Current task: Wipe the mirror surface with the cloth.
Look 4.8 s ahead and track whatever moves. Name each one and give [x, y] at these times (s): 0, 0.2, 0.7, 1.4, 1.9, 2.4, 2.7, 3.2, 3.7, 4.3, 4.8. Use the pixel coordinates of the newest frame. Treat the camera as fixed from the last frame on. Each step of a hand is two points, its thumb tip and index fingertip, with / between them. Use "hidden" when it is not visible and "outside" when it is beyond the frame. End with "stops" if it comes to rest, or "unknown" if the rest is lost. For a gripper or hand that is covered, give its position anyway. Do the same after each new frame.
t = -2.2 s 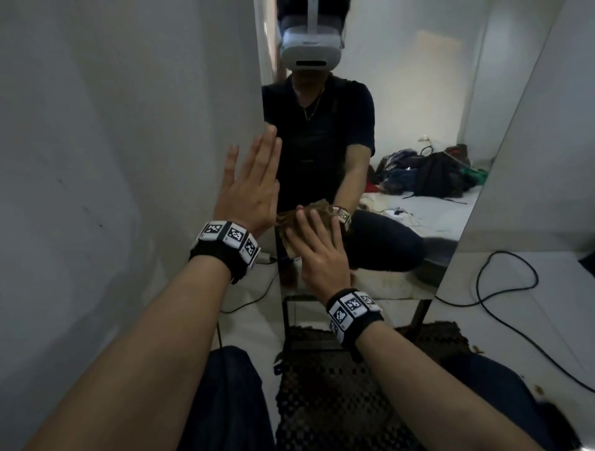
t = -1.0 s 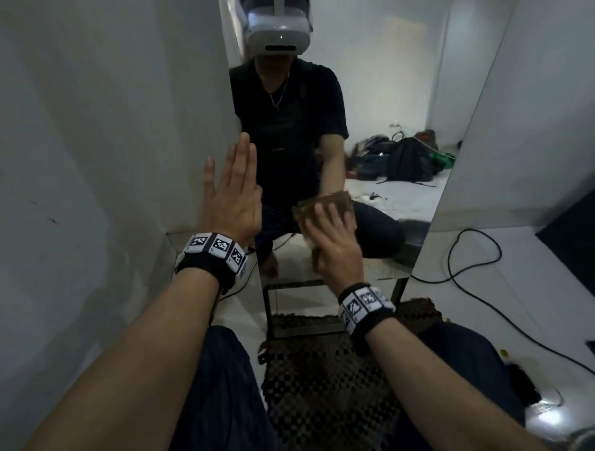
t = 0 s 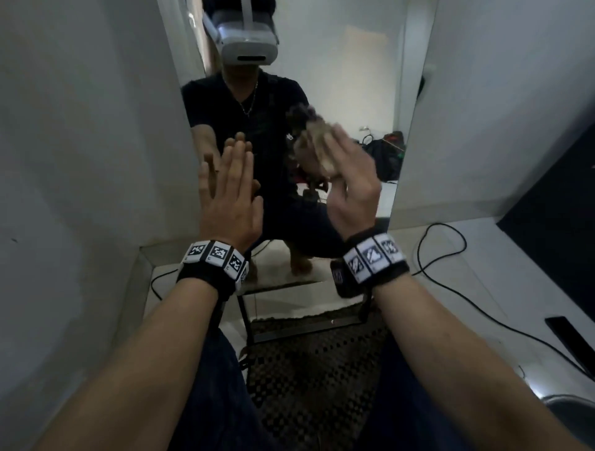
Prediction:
brown cloth: [324, 149] [332, 128] [323, 289] [366, 179] [340, 288] [413, 98] [407, 96] [384, 150] [363, 291] [405, 145] [350, 290]
left hand: [256, 197]/[244, 152] [268, 203]/[251, 161] [266, 203]/[250, 161] [269, 201]/[251, 160] [271, 201]/[251, 160] [272, 202]/[252, 161] [271, 202]/[252, 161] [274, 201]/[251, 160] [273, 200]/[251, 161] [272, 201]/[250, 160] [276, 198]/[248, 160]
right hand: [340, 168]/[330, 138] [329, 157]/[315, 128] [323, 319]/[307, 298] [365, 205]/[350, 182] [351, 304]/[339, 283] [420, 89]/[457, 82] [404, 89]/[412, 87] [379, 173]/[391, 151] [367, 304]/[366, 284] [405, 161]/[420, 135] [359, 307]/[347, 285]

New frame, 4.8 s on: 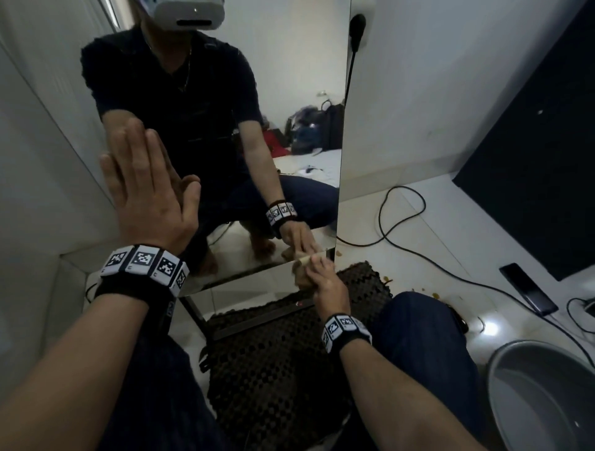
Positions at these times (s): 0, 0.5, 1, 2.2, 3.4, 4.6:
brown cloth: [309, 271] [299, 6] [229, 185] [288, 306] [186, 273] hidden
left hand: [194, 178]/[143, 132] [156, 155]/[95, 97] [131, 142]/[68, 80] [138, 141]/[64, 86] outside unknown
right hand: [320, 287]/[304, 266] [299, 27]/outside [242, 214]/[213, 182] [299, 316]/[278, 297] [191, 305]/[179, 299] unknown

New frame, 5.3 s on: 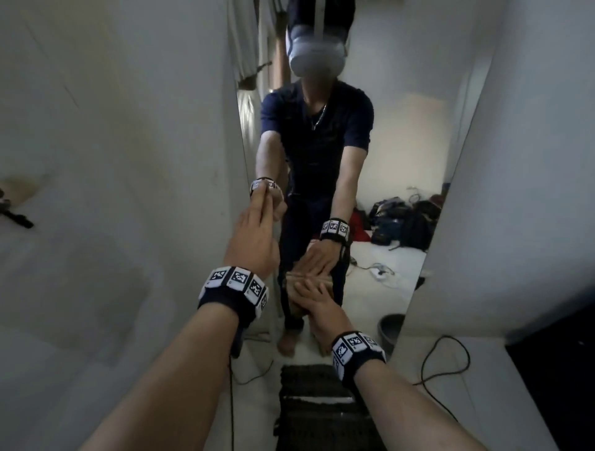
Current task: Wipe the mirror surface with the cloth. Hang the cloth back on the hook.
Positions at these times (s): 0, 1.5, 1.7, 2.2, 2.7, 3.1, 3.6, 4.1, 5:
brown cloth: [305, 290] [366, 303] [348, 306] [344, 297] [336, 297] [291, 311] [247, 357] [121, 279] [75, 240]
left hand: [264, 238]/[269, 192] [350, 252]/[358, 243] [326, 285]/[327, 268] [310, 267]/[315, 265] [267, 277]/[273, 256] [267, 253]/[269, 250] [228, 305]/[231, 278] [104, 228]/[108, 240] [7, 226]/[9, 223]
right hand: [310, 304]/[293, 289] [368, 248]/[362, 234] [351, 257]/[360, 251] [372, 244]/[379, 217] [399, 211]/[406, 209] [377, 276]/[350, 229] [229, 277]/[229, 276] [133, 247]/[130, 247] [30, 214]/[38, 216]

